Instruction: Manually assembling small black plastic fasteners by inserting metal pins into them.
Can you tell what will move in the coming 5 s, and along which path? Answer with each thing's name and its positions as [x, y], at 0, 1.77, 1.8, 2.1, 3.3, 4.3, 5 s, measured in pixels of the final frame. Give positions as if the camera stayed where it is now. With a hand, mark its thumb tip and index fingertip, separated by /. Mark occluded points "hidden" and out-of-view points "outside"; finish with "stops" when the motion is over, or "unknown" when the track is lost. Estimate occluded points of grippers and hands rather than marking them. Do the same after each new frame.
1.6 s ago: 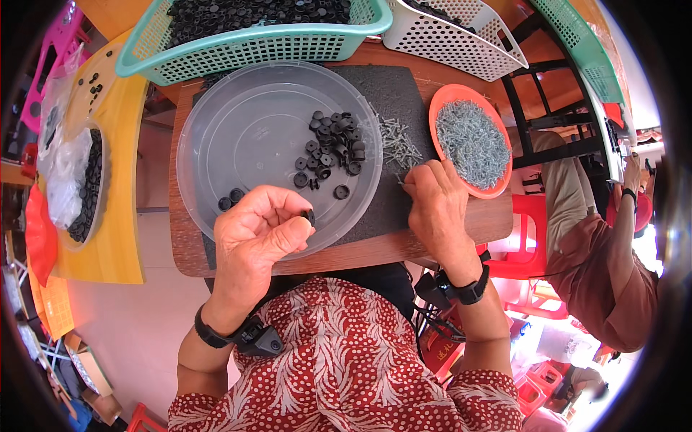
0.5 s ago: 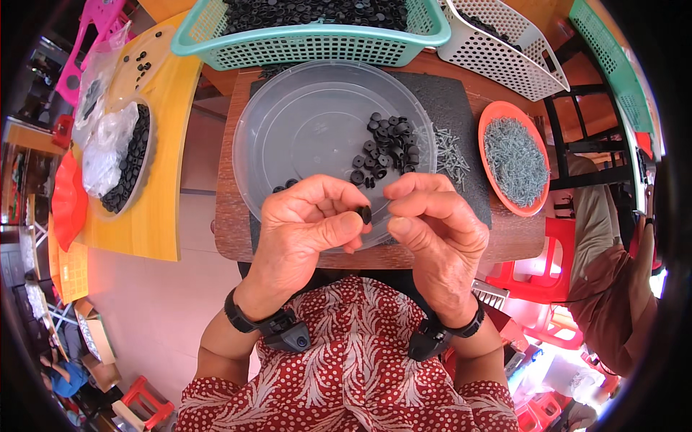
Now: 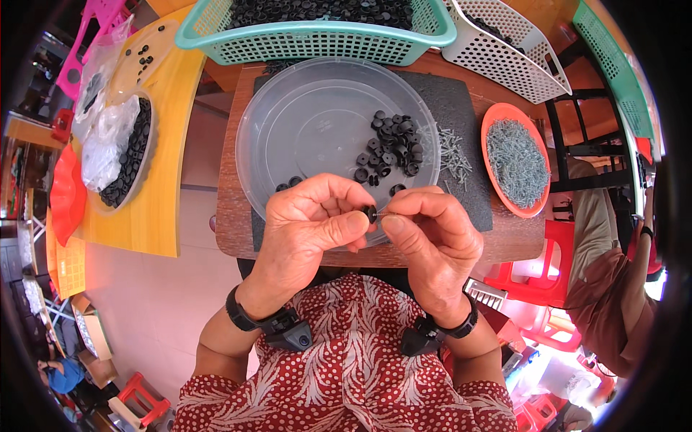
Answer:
black plastic cap: [370, 214] [349, 207] [348, 207] [348, 204] [346, 200] [353, 211] [368, 218]
small metal pin: [382, 215] [362, 210] [361, 210] [360, 206] [357, 198] [366, 210] [378, 215]
black plastic cap: [397, 190] [397, 190] [397, 190] [392, 194] [369, 216] [386, 209] [384, 212]
left hand: [365, 216]/[367, 199] [349, 217]/[344, 198] [350, 216]/[345, 197] [350, 214]/[345, 194] [339, 202]/[342, 189] [353, 219]/[345, 196] [372, 228]/[361, 209]
right hand: [388, 223]/[399, 208] [421, 197]/[422, 183] [417, 198]/[418, 188] [403, 197]/[403, 186] [367, 232]/[380, 204] [391, 222]/[394, 195] [398, 222]/[393, 191]

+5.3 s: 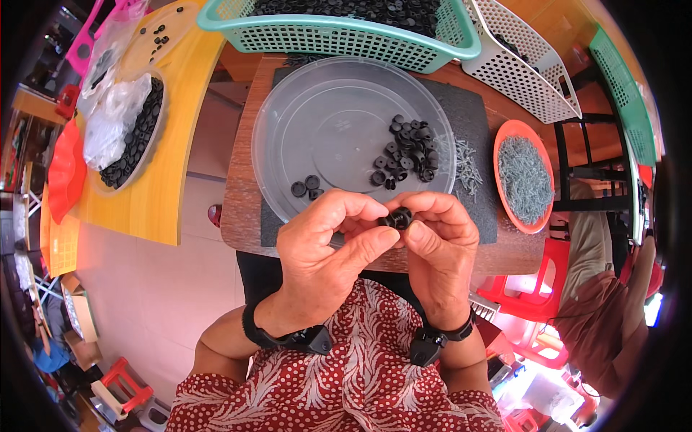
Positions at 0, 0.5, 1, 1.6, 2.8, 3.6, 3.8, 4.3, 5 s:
black plastic cap: [386, 221] [388, 223] [390, 225] [389, 230] [392, 235] hidden hidden hidden hidden
black plastic cap: [402, 218] [396, 219] [398, 223] [396, 229] [400, 235] hidden hidden hidden hidden
black plastic cap: [390, 184] [390, 184] [390, 184] [390, 184] [390, 184] [399, 173] [402, 175] [391, 201] [391, 215]
left hand: [390, 232]/[378, 213] [390, 237]/[381, 203] [391, 242]/[386, 208] [392, 248]/[389, 213] [407, 249]/[391, 223] [381, 195]/[390, 179] [385, 194]/[383, 187] [392, 215]/[393, 195] [386, 228]/[401, 200]
right hand: [413, 227]/[411, 198] [404, 228]/[407, 203] [407, 229]/[411, 210] [404, 234]/[409, 220] [405, 253]/[410, 227] [533, 61]/[534, 58] [524, 42]/[530, 38] [440, 194]/[443, 178] [410, 217]/[415, 206]

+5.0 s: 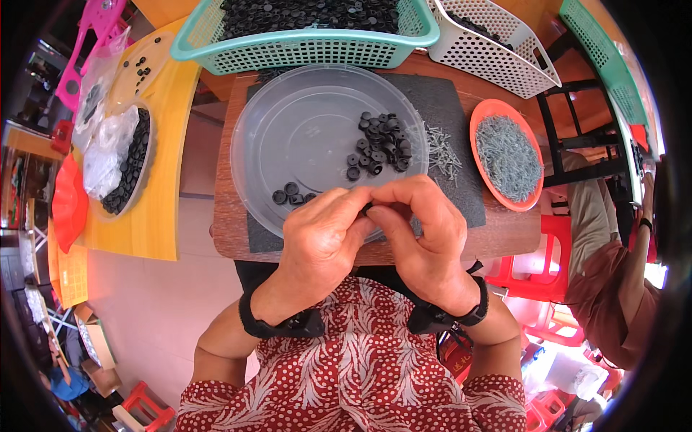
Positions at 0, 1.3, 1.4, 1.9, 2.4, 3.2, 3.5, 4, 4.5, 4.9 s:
black plastic cap: [365, 208] [359, 217] [358, 219] [353, 212] [351, 208] [361, 216] [359, 215] [356, 224] [328, 202] [317, 187]
small metal pin with spring: hidden hidden hidden hidden hidden [376, 215] [374, 217] [365, 222] [341, 202] [331, 185]
black plastic cap: [353, 173] [353, 173] [353, 173] [353, 173] [353, 173] [353, 173] [353, 173] [353, 173] [352, 174] [350, 193]
left hand: [364, 222]/[372, 193] [355, 223]/[352, 191] [355, 225]/[355, 190] [350, 220]/[352, 202] [347, 212]/[352, 195] [356, 222]/[359, 205] [356, 222]/[359, 204] [354, 231]/[358, 212] [329, 208]/[327, 191] [318, 192]/[318, 178]
right hand: [384, 209]/[383, 197] [371, 228]/[377, 212] [373, 228]/[377, 211] [449, 197]/[454, 187] [446, 194]/[441, 179] [376, 225]/[388, 208] [376, 223]/[389, 209] [371, 230]/[376, 219] [374, 188]/[373, 179] [363, 203]/[358, 186]

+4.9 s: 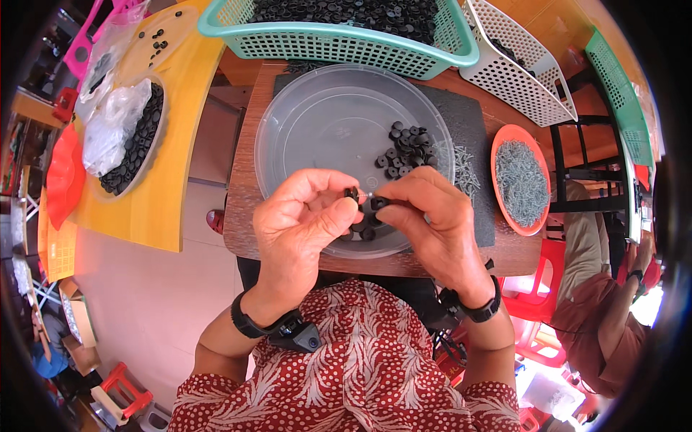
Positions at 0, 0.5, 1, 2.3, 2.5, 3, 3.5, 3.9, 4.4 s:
black plastic cap: [351, 195] [368, 204] [372, 214] [385, 222] [384, 223] [389, 226] [392, 235] [399, 252] [408, 268]
small metal pin with spring: [365, 194] [379, 202] [383, 215] [395, 221] [394, 222] hidden hidden hidden hidden
black plastic cap: [378, 203] [382, 213] [389, 222] [400, 219] [400, 219] [398, 222] [399, 233] [404, 251] [412, 268]
left hand: [353, 200]/[351, 185] [365, 209]/[365, 194] [365, 218]/[370, 200] [388, 231]/[382, 213] [390, 233]/[380, 210] [393, 239]/[383, 215] [394, 254]/[391, 218] [400, 269]/[399, 237] [412, 285]/[401, 262]
right hand: [390, 215]/[388, 197] [391, 224]/[391, 198] [390, 238]/[396, 211] [408, 228]/[403, 199] [406, 227]/[403, 200] [404, 231]/[401, 206] [408, 236]/[407, 224] [412, 252]/[414, 244] [423, 267]/[424, 262]

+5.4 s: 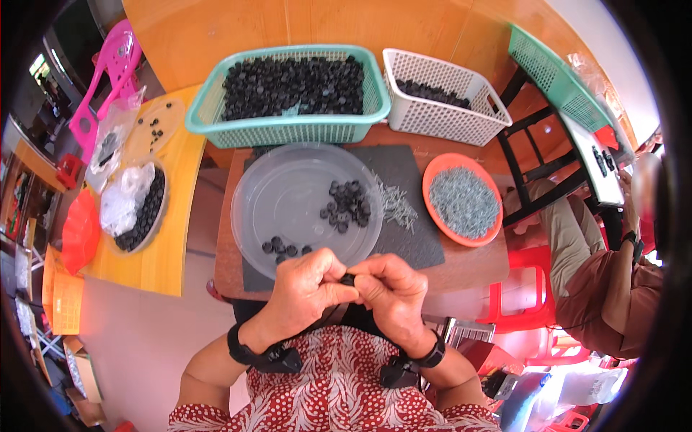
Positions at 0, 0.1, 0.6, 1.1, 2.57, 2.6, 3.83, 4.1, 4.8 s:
black plastic cap: [346, 280] [345, 277] [384, 236] hidden hidden hidden hidden hidden hidden
black plastic cap: [349, 280] [348, 277] [387, 236] hidden hidden hidden hidden hidden hidden
black plastic cap: hidden hidden hidden hidden [330, 238] [330, 238] [310, 238] [316, 242] [333, 252]
left hand: [358, 291]/[332, 281] [356, 289]/[331, 279] [343, 286]/[330, 252] [290, 281]/[284, 264] [314, 222]/[325, 204] [313, 220]/[324, 201] [312, 246]/[313, 232] [318, 250]/[319, 236] [333, 261]/[336, 244]
right hand: [357, 278]/[353, 274] [354, 278]/[351, 272] [389, 238]/[383, 226] [471, 104]/[471, 98] [441, 239]/[435, 234] [439, 240]/[434, 235] [418, 235]/[420, 236] [418, 238]/[421, 238] [362, 248]/[363, 232]

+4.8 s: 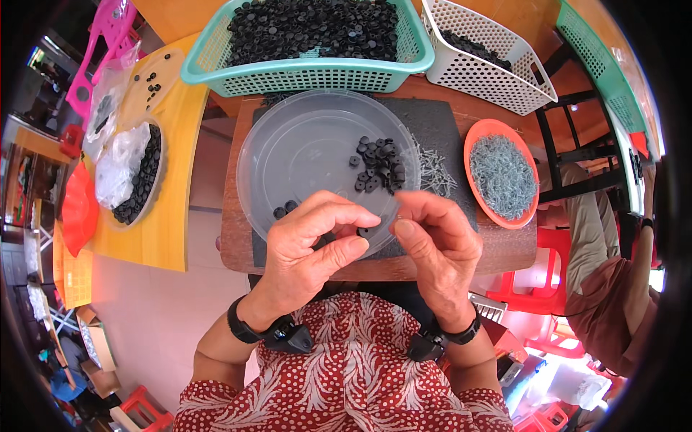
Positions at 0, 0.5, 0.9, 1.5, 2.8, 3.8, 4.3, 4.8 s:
black plastic cap: [364, 231] [364, 234] [366, 232] [359, 233] [322, 210] [334, 215] [339, 220] [345, 227]
small metal pin with spring: [397, 217] [386, 225] [380, 229] [374, 233] [332, 209] [343, 216] [349, 222] [356, 226]
left hand: [364, 244]/[369, 222] [359, 244]/[366, 221] [362, 244]/[365, 217] [356, 240]/[362, 216] [317, 210]/[322, 199] [327, 219]/[333, 204] [337, 231]/[336, 209] [348, 238]/[338, 221]
right hand: [399, 228]/[402, 208] [393, 232]/[396, 214] [383, 236]/[389, 222] [379, 241]/[386, 228] [373, 218]/[373, 214] [357, 232]/[358, 208] [368, 239]/[369, 207] [370, 238]/[370, 206]

